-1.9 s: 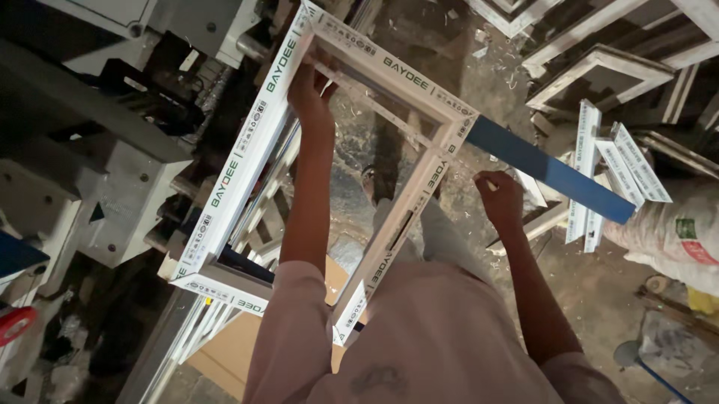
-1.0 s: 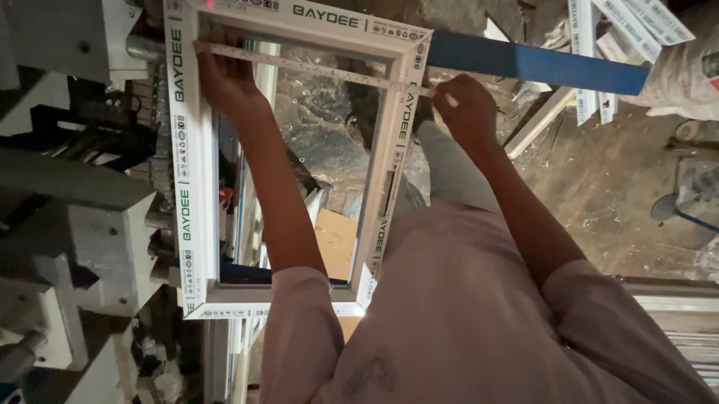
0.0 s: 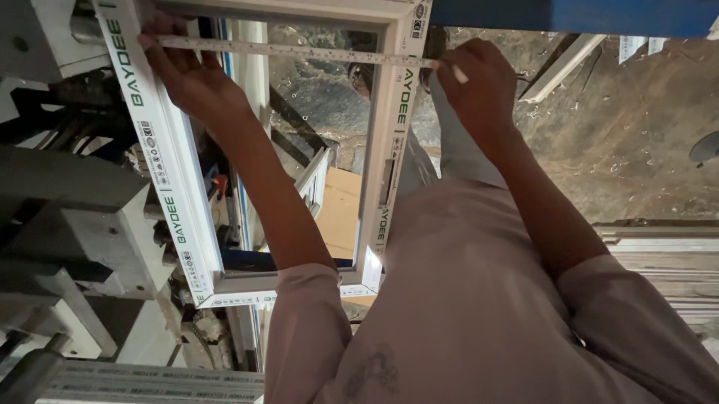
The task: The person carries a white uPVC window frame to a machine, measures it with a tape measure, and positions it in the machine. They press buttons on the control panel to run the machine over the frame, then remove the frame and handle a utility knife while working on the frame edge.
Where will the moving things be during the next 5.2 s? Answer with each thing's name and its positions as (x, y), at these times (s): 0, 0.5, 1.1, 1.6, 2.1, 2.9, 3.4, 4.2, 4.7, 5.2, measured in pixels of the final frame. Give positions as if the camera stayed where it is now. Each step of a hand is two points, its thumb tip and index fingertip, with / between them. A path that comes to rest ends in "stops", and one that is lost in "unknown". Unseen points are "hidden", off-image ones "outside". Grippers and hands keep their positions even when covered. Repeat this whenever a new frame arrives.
white uPVC window frame: (279, 151) (279, 151) (279, 151) (279, 151) (279, 151) outside (255, 1) (311, 147) (315, 142) (325, 131)
small blue tape measure: (309, 53) (315, 24) (317, 7) outside (381, 164) (426, 78) (399, 2) (285, 162) (296, 114) (246, 81)
left hand: (146, 54)/(148, 29) (147, 24)/outside (146, 3)/outside outside (280, 221)/(269, 213) (274, 210)/(234, 265) (324, 226)/(298, 260) (446, 208)/(452, 228) (442, 176)/(436, 165) (436, 256)/(415, 263)
right hand: (439, 62)/(446, 57) (447, 37)/(456, 34) (453, 22)/(461, 17) (456, 15)/(463, 12) (483, 114)/(480, 109) (544, 106)/(542, 108) outside (259, 189)/(266, 185) (268, 131)/(275, 132) (337, 72)/(334, 67)

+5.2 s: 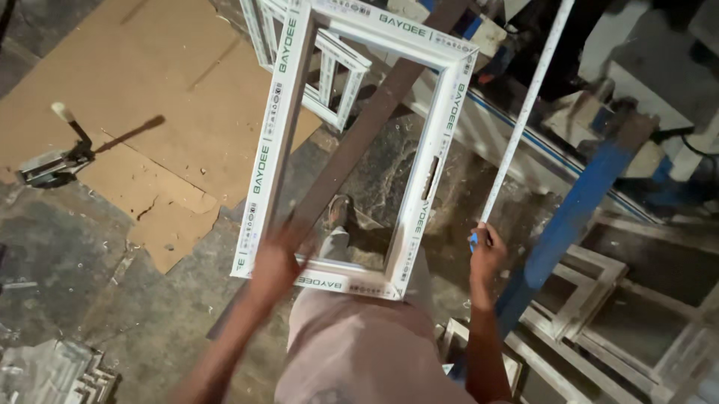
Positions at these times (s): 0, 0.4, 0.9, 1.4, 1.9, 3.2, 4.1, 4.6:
white uPVC window frame: (354, 151) (357, 147) (359, 153) (359, 162) (355, 163) (343, 156) (349, 156) (335, 150)
small blue tape measure: (506, 163) (416, 153) (407, 132) (415, 128) (420, 100) (392, 69) (385, 67) (377, 157)
left hand: (310, 254)/(308, 230) (312, 73)/(305, 44) (305, 74)/(312, 72) (305, 86)/(302, 84) (321, 60)/(321, 58) (298, 34)/(305, 29) (294, 31)/(302, 26) (276, 134)/(269, 137)
right hand: (481, 223)/(478, 220) (468, 207)/(468, 202) (480, 167)/(482, 162) (483, 161)/(485, 156) (480, 129)/(483, 123) (457, 88)/(462, 84) unknown

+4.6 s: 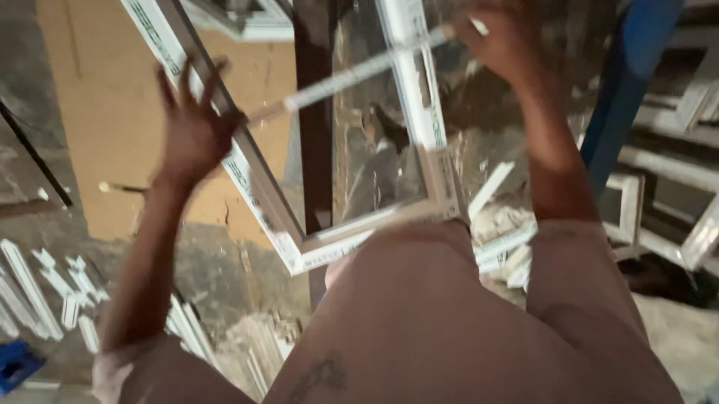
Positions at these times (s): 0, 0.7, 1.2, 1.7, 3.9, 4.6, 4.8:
white uPVC window frame: (309, 95) (319, 126) (309, 121) (302, 119) (340, 63) (277, 64) (256, 63)
small blue tape measure: (357, 74) (376, 210) (372, 203) (368, 205) hidden hidden hidden
left hand: (240, 121)/(237, 128) (287, 240)/(291, 236) (282, 233)/(283, 230) (276, 234)/(279, 232) (301, 173)/(271, 171) (282, 179)/(281, 179) (277, 154)/(288, 153)
right hand: (449, 27)/(458, 24) (448, 182)/(453, 177) (436, 180)/(446, 173) (434, 183)/(443, 176) unknown

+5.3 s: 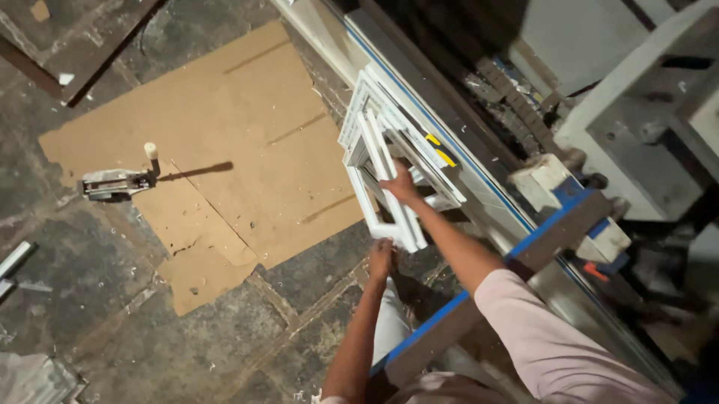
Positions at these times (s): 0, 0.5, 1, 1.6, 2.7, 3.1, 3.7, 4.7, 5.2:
white uPVC window frame: (384, 180) (397, 174) (380, 164) stops
left hand: (391, 225)/(398, 236) (359, 298)/(363, 296) (446, 361)/(446, 353) outside outside outside outside outside outside
right hand: (369, 176)/(374, 146) (418, 200)/(420, 197) outside outside outside outside outside outside outside

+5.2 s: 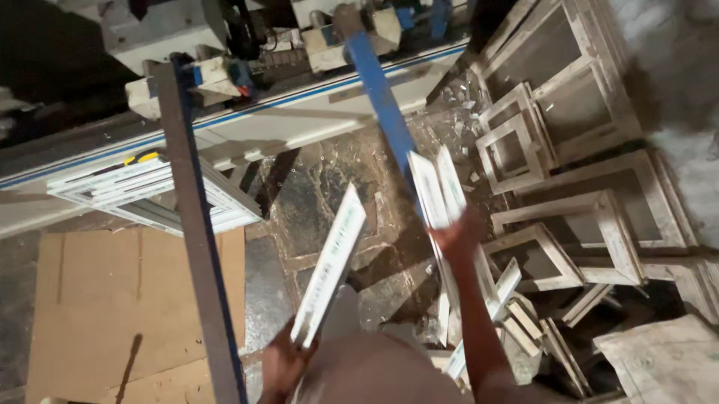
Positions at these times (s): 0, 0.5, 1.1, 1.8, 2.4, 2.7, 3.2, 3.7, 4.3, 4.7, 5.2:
long white uPVC profile with slot: (309, 320) (258, 279) (267, 209) (237, 206) (132, 253) (124, 276) (131, 197) (245, 96) (294, 65) (317, 64) (325, 71)
short mitred white uPVC profile: (436, 230) (380, 128) (384, 123) (326, 94) stops
short mitred white uPVC profile: (461, 219) (417, 126) (422, 136) (424, 122) (237, 146) (195, 192) (165, 171) stops
left hand: (315, 337)/(298, 314) (271, 297)/(246, 283) (274, 239)/(255, 220) (254, 231)/(234, 213) (168, 275)/(138, 276) (163, 287)/(126, 292) (169, 224)/(142, 215) (164, 211)/(146, 185) (192, 174)/(174, 145) (222, 172)/(202, 145) (221, 174)/(203, 146)
right hand: (424, 228)/(468, 200) (383, 138)/(424, 103) (394, 154)/(435, 127) (414, 123)/(434, 106) (250, 168)/(253, 168) (212, 211)/(190, 228) (200, 164)/(181, 151) (322, 78)/(321, 75) (381, 55)/(379, 51) (394, 49)/(390, 50) (403, 67)/(399, 68)

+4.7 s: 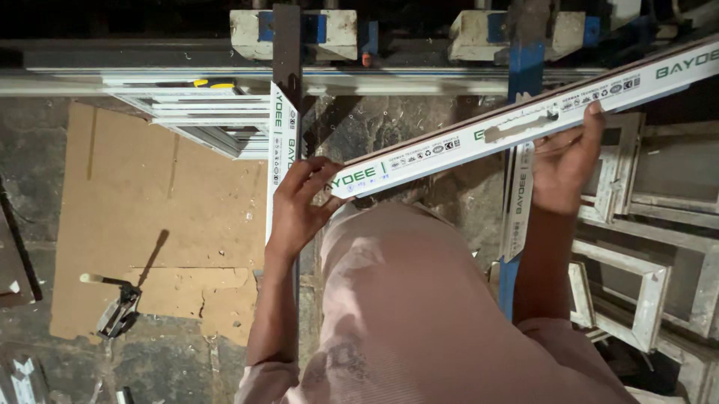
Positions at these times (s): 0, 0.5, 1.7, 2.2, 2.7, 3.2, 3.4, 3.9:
long white uPVC profile with slot: (519, 129) (520, 135) (548, 147) (378, 100) (350, 141) outside outside outside
left hand: (348, 198)/(340, 167) (351, 206)/(344, 176) (370, 204)/(369, 169) (403, 185)/(400, 131) (294, 147)/(307, 136) (332, 100)/(341, 95) (320, 130)/(331, 129) (315, 180)/(332, 174)
right hand: (596, 110)/(583, 99) (588, 125)/(574, 115) (584, 165)/(574, 125) (411, 158)/(415, 125) (343, 155)/(327, 110) (414, 17)/outside outside outside

